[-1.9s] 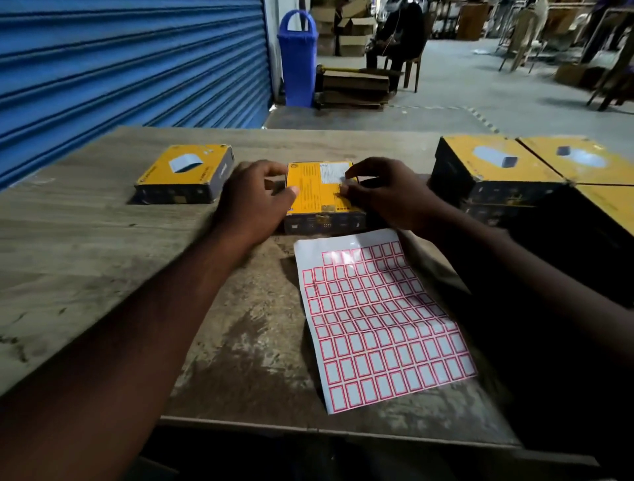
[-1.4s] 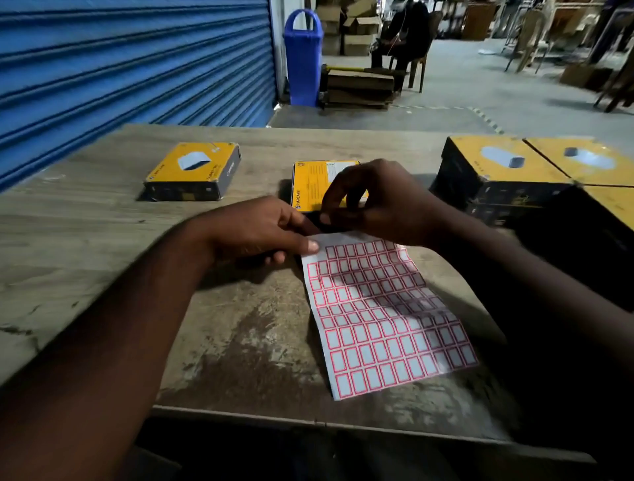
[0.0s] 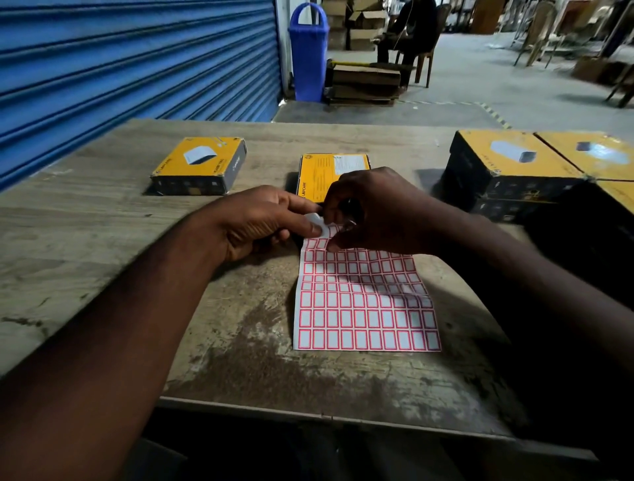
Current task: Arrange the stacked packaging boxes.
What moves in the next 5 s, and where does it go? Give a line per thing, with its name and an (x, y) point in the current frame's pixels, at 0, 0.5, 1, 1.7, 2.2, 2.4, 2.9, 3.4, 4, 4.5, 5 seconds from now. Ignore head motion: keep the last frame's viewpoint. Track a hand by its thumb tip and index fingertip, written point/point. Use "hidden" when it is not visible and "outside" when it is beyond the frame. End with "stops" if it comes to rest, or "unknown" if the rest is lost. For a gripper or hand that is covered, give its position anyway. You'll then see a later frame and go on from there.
small red-bordered sticker: hidden hidden hidden hidden hidden hidden hidden hidden (329, 233) (328, 229) (332, 210)
left hand: (316, 233)/(324, 213) (317, 231)/(327, 216) (320, 230)/(321, 212) (315, 229)/(326, 220) (315, 227)/(320, 218) (314, 226)/(319, 217) (315, 227)/(318, 217) (314, 227)/(320, 220) (323, 247)/(330, 230) (328, 243)/(332, 226) (330, 247)/(334, 223)
right hand: (330, 240)/(323, 214) (331, 238)/(327, 216) (328, 233)/(324, 214) (329, 237)/(326, 220) (330, 237)/(327, 220) (328, 238)/(327, 219) (327, 239)/(325, 218) (326, 240)/(328, 215) (337, 224)/(328, 220) (332, 220)/(325, 215) (340, 204)/(335, 203)

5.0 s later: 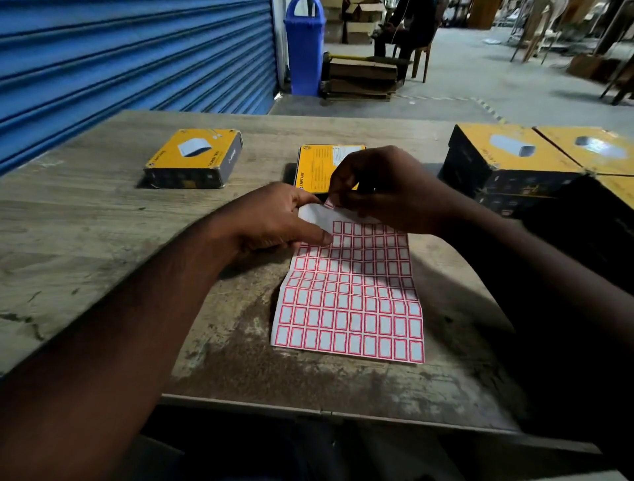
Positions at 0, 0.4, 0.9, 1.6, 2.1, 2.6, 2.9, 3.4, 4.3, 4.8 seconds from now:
yellow and black packaging box: (326, 171) (326, 171) (328, 172) (328, 172) (331, 171) (337, 172) (332, 150) (325, 155) stops
small red-bordered sticker: (330, 203) (335, 198) (340, 196) (340, 198) (342, 190) (349, 189) (346, 158) (333, 151) (330, 154) (331, 160)
left hand: (328, 240)/(332, 217) (298, 182)/(296, 194) (308, 193)/(311, 177) (311, 193)/(312, 175) (309, 187)/(311, 173) (311, 180)/(311, 165) (302, 147)/(299, 138) (299, 153)/(300, 154) (299, 151)/(305, 161) (318, 144)/(323, 144)
right hand: (338, 197)/(333, 196) (344, 190)/(337, 190) (355, 190)/(339, 186) (342, 196)/(336, 186) (330, 200)/(338, 170) (352, 195)/(363, 161) (343, 161)/(355, 141) (331, 157)/(347, 135) (323, 160)/(357, 138) (331, 181)/(341, 137)

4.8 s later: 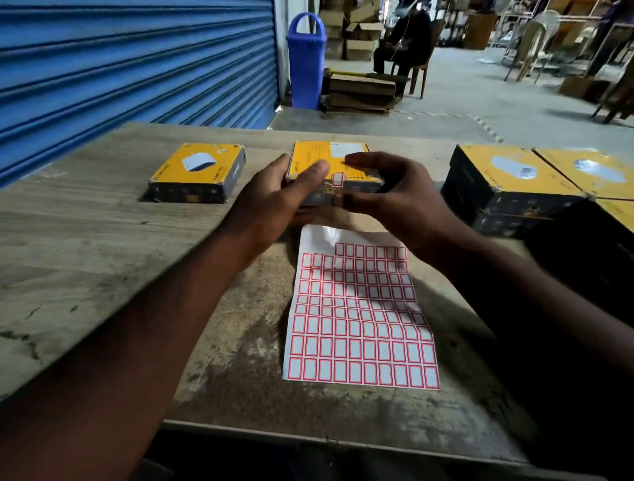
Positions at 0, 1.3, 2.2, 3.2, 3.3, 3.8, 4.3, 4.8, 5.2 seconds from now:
yellow and black packaging box: (334, 171) (333, 170) (346, 156) (341, 155) (341, 156) (343, 154) (327, 159) (345, 181) (334, 180)
small red-bordered sticker: (338, 180) hidden (351, 182) hidden hidden hidden (343, 185) hidden hidden
left hand: (325, 165)/(330, 164) (321, 181)/(304, 148) (331, 183)/(313, 134) (341, 188)/(328, 156) (348, 203)/(323, 151) (341, 205)/(318, 142) (297, 146)/(292, 151) (299, 152)/(302, 164) (294, 165)/(290, 152)
right hand: (337, 201)/(347, 157) (339, 172)/(347, 157) (358, 168)/(349, 170) (354, 171)/(359, 155) (357, 166)/(358, 156) (341, 198)/(354, 159) (363, 213)/(352, 160) (380, 154)/(367, 159) (382, 149)/(402, 134)

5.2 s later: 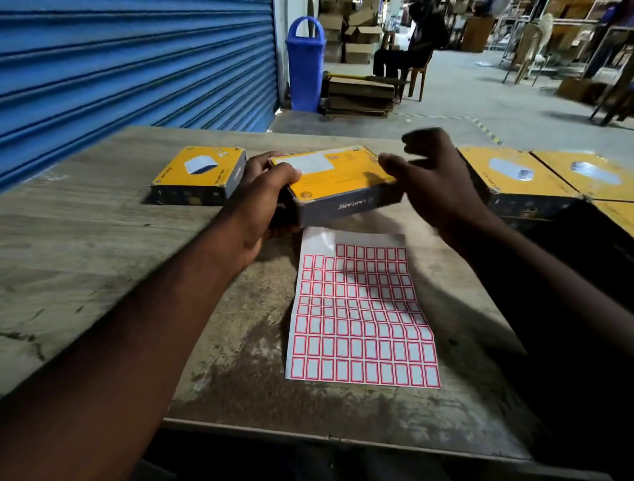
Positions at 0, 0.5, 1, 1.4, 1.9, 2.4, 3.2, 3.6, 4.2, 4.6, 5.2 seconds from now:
sheet of red-bordered stickers: (360, 303) (360, 303) (360, 303) (356, 302) (342, 282) (345, 279) (354, 290) (350, 294) (356, 296) (370, 309) (370, 309)
small red-bordered sticker: (341, 251) (341, 251) (341, 251) (349, 246) (337, 227) (339, 228) (341, 239) (343, 213) (355, 202) (351, 213) hidden
left hand: (296, 168)/(291, 155) (311, 177)/(301, 186) (323, 201)/(306, 218) (326, 230)/(322, 216) (331, 220)/(320, 199) (322, 217)/(324, 186) (336, 251)/(338, 188) (340, 251)/(343, 206) (331, 234)/(324, 207) (319, 204)/(317, 189) (319, 213)/(321, 187)
right hand: (382, 152)/(401, 137) (339, 215)/(347, 165) (358, 218)/(357, 186) (349, 218)/(348, 211) (341, 235)/(330, 209) (340, 235)/(334, 215) (345, 229)/(336, 225) (349, 211)/(346, 205) (364, 196)/(352, 191) (363, 209)/(344, 188) (351, 213)/(335, 183)

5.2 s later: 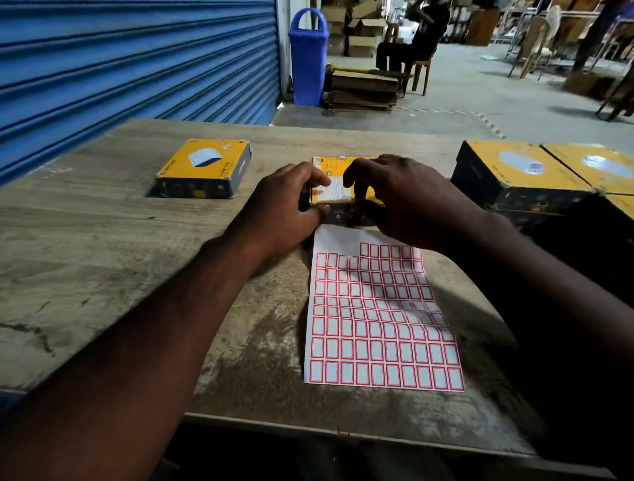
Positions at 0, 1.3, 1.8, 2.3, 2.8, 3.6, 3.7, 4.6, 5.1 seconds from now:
yellow and black packaging box: (342, 185) (340, 173) (344, 172) (348, 167) (334, 150) (337, 145) (342, 150) (349, 157) (349, 156)
small red-bordered sticker: hidden hidden hidden hidden (334, 115) (351, 102) (357, 108) (356, 117) (362, 115)
small red-bordered sticker: hidden (334, 171) (344, 177) (352, 174) (342, 178) (327, 183) (332, 187) stops
left hand: (325, 205)/(327, 179) (336, 169)/(322, 160) (331, 180)/(322, 159) (320, 168)/(327, 157) (335, 168)/(315, 144) (320, 168)/(316, 134) (312, 171)/(317, 137) (346, 179)/(329, 143) (328, 176)/(328, 141)
right hand: (358, 205)/(342, 175) (345, 187)/(361, 165) (342, 180)/(370, 170) (350, 178)/(375, 159) (344, 195)/(363, 155) (342, 190)/(384, 151) (338, 194)/(373, 158) (360, 165)/(382, 156) (351, 188)/(385, 160)

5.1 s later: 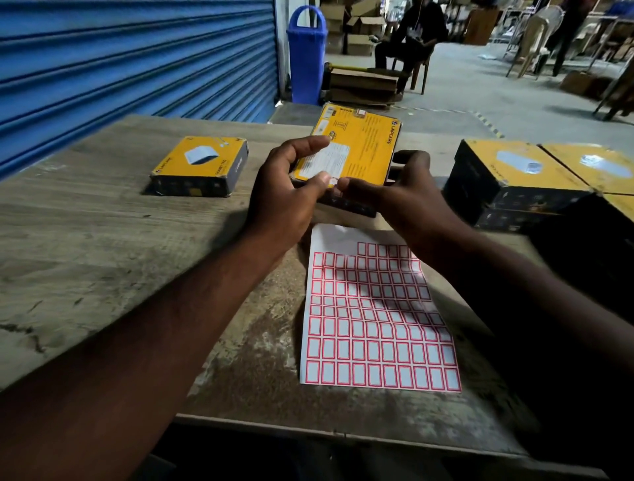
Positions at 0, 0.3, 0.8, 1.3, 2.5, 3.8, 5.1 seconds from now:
yellow and black packaging box: (347, 155) (354, 159) (346, 162) (349, 143) (473, 251) (538, 255) (536, 243)
yellow and black packaging box: (200, 166) (200, 166) (200, 166) (200, 166) (200, 166) (200, 166) (246, 155)
small red-bordered sticker: (361, 113) (363, 121) (352, 128) hidden hidden hidden hidden
small red-bordered sticker: (333, 182) (337, 182) (343, 180) (352, 130) hidden hidden hidden
left hand: (325, 175)/(325, 140) (346, 180)/(333, 147) (344, 185)/(329, 144) (311, 175)/(306, 130) (446, 234)/(448, 253) (522, 269)/(492, 220) (232, 184)/(218, 129)
right hand: (349, 187)/(383, 159) (369, 163)/(388, 158) (340, 184)/(373, 163) (360, 190)/(374, 137) (547, 257)/(531, 251) (557, 305)/(550, 265) (265, 179)/(281, 141)

